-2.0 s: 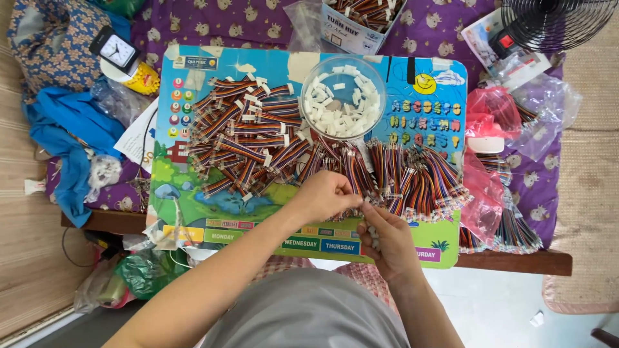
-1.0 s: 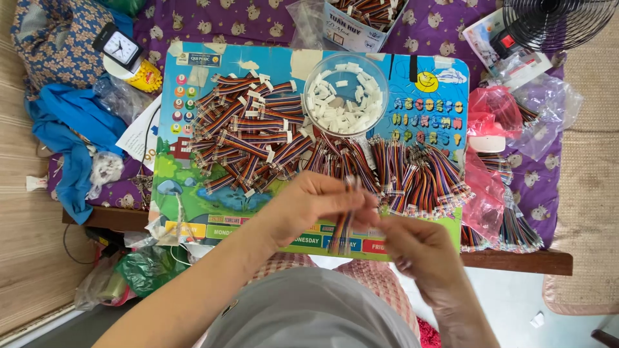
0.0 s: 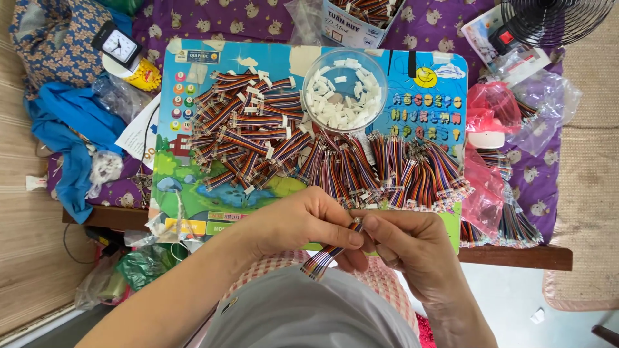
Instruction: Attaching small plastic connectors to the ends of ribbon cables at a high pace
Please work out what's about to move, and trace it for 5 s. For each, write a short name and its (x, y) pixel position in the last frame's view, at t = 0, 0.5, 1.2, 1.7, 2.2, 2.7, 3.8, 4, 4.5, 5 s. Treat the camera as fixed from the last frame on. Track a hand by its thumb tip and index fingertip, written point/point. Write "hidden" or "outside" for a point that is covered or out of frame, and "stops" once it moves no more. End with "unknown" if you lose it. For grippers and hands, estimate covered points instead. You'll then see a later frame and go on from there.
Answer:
multicolored ribbon cable: (332, 248) (331, 212) (336, 234) (331, 233) (332, 230) (329, 218) (325, 214) (316, 214) (313, 210) (329, 202)
handful of white plastic connectors: (394, 243) (390, 237) (389, 249) (395, 248) (397, 247) (390, 236) (381, 231) (376, 231) (375, 228) (382, 232)
small white plastic connector: hidden hidden (357, 228) (360, 236) (359, 235) (356, 225) (353, 218) (346, 219) (346, 214) (352, 208)
left hand: (362, 246)/(365, 256) (355, 209)/(351, 227) (355, 243)/(352, 262) (350, 242)/(340, 254) (349, 247)/(336, 252) (351, 234)/(337, 248) (343, 223)/(324, 242) (337, 221)/(314, 238) (336, 216)/(319, 237) (333, 211)/(327, 209)
right hand: (369, 220)/(353, 210) (383, 202)/(360, 188) (364, 238)/(358, 226) (367, 241)/(359, 230) (366, 239)/(357, 230) (355, 233)/(355, 224) (354, 225)/(352, 216) (347, 226)/(347, 220) (348, 222)/(347, 215) (355, 215)/(356, 207)

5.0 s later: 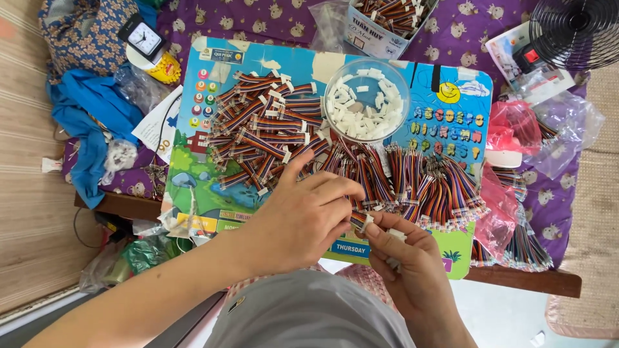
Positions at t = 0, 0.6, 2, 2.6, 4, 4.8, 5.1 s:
multicolored ribbon cable: (348, 217) (346, 220) (319, 106) stops
multicolored ribbon cable: hidden hidden (380, 196) (365, 212) (339, 216) (317, 216) (326, 212)
handful of white plastic connectors: (395, 248) (385, 253) (405, 260) (396, 258) (404, 256) hidden hidden
small white plastic connector: hidden hidden hidden hidden hidden (358, 183) (368, 191)
left hand: (349, 225)/(343, 222) (359, 225)/(362, 222) (385, 208)/(380, 213) (378, 190)/(390, 193) (361, 219)/(355, 234) (338, 223)/(341, 230) (343, 217)/(347, 223)
right hand: (369, 229)/(370, 220) (359, 232)/(363, 224) (395, 221)/(399, 260) (365, 244)/(352, 245) (391, 236)/(379, 217) (354, 188)/(356, 175) (358, 191)/(358, 184)

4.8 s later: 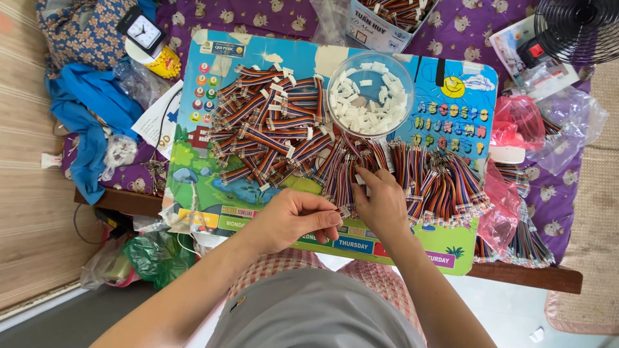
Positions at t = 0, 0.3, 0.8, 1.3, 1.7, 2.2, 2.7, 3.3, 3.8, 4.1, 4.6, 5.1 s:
multicolored ribbon cable: (319, 213) (328, 208) (345, 226) (337, 233) (332, 232) (329, 234) (329, 234) (334, 235) stops
handful of white plastic connectors: hidden hidden (385, 240) (388, 233) (400, 244) (399, 246) (396, 235) (398, 239) (401, 251) (401, 252) (400, 241) (400, 238)
small white plastic connector: (360, 179) (370, 187) (360, 215) (359, 228) (368, 232) (363, 233) (366, 232) (366, 237) stops
left hand: (340, 219)/(343, 227) (345, 213)/(349, 219) (363, 233)/(359, 246) (357, 242)/(354, 251) (354, 236)/(342, 246) (352, 240)/(336, 250) (351, 240)/(339, 250) (354, 241)/(338, 250) (357, 240)/(338, 249) (359, 242)/(340, 251) (356, 239)/(338, 246) (359, 237)/(342, 245)
right hand: (356, 185)/(357, 171) (360, 187)/(359, 180) (363, 216)/(356, 211) (364, 237)/(354, 226) (372, 238)/(364, 223) (371, 236)/(362, 225) (370, 242)/(363, 225) (370, 243)/(364, 233) stops

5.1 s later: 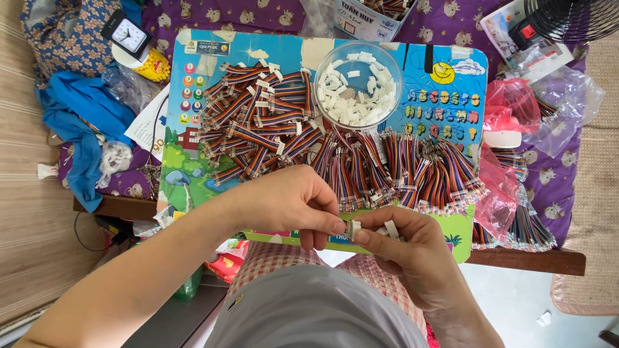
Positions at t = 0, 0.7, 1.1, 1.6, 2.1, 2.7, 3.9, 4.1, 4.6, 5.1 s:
multicolored ribbon cable: (324, 228) (327, 212) (322, 214) (314, 216) (306, 95) stops
multicolored ribbon cable: hidden hidden hidden hidden (376, 181) (372, 180) (352, 248) (351, 249) (344, 215) (351, 234)
handful of white plastic connectors: (389, 230) (385, 225) (379, 227) (367, 230) (390, 240) (390, 247) hidden hidden (416, 243) (407, 257)
small white plastic connector: (356, 230) (356, 214) (349, 217) (340, 219) (305, 70) stops
left hand: (346, 230)/(329, 240) (351, 223)/(340, 235) (339, 224)/(332, 241) (332, 222)/(311, 239) (364, 172)/(377, 180) (366, 210)/(366, 190) (385, 237)/(384, 251) (384, 242)/(384, 253) (365, 216)/(367, 232) (370, 239)/(373, 251)
right hand: (357, 235)/(352, 226) (355, 222)/(358, 218) (349, 224)/(350, 218) (340, 227)/(338, 224) (380, 214)/(370, 206) (372, 214)/(370, 216) (385, 213)/(384, 217) (388, 209)/(370, 210) (405, 225)/(396, 217) (378, 235)/(371, 224)

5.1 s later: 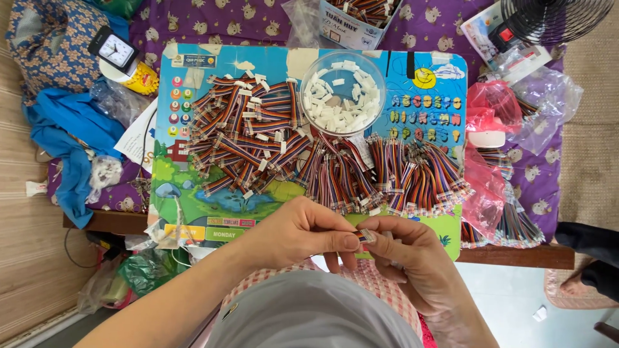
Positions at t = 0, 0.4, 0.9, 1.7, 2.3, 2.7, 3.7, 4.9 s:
multicolored ribbon cable: (340, 239) (341, 246) (324, 258) (312, 257) (306, 252) (319, 248) (305, 234) (323, 208)
handful of white plastic connectors: (397, 259) (392, 253) (402, 273) (389, 254) (389, 250) (394, 262) (389, 242) (396, 239)
small white plastic connector: (368, 235) (371, 247) (365, 251) (357, 253) (360, 250) (361, 249) (358, 227) (367, 209)
left hand: (357, 243)/(362, 254) (360, 254)/(360, 265) (349, 263)/(341, 277) (340, 264)/(329, 274) (342, 257)/(334, 268) (344, 256)/(333, 267) (337, 233)/(332, 248) (344, 212)/(350, 223)
right hand: (368, 239)/(361, 228) (369, 253)/(358, 237) (372, 258)/(364, 244) (364, 257)/(357, 243) (367, 255)/(362, 241) (368, 252)/(360, 238) (364, 231)/(361, 221) (372, 211)/(353, 195)

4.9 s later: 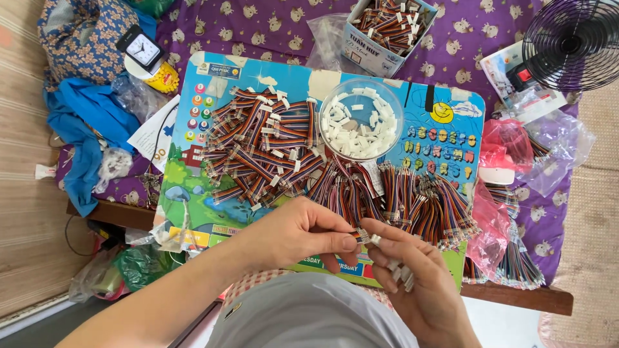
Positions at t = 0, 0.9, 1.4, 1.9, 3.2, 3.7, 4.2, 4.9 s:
multicolored ribbon cable: (334, 237) (327, 256) (326, 256) (323, 255) (330, 241) (325, 239) (272, 155) (282, 152)
handful of white plastic connectors: (401, 275) (406, 272) (403, 271) (398, 259) (394, 258) (388, 261) (434, 271) hidden
small white plastic connector: (375, 240) (368, 255) (366, 257) (363, 258) (361, 243) (355, 243) (298, 149) (300, 133)
left hand: (355, 244)/(359, 255) (356, 261)/(346, 273) (353, 258)/(341, 270) (352, 256)/(340, 268) (355, 248)/(341, 270) (345, 247)/(324, 267) (293, 155)/(298, 152) (406, 222)/(387, 209)
right hand: (380, 244)/(362, 224) (373, 261)/(363, 250) (372, 262)/(362, 249) (367, 262)/(360, 253) (362, 247)/(360, 243) (356, 250)/(353, 243) (431, 232)/(414, 228) (409, 223)/(405, 225)

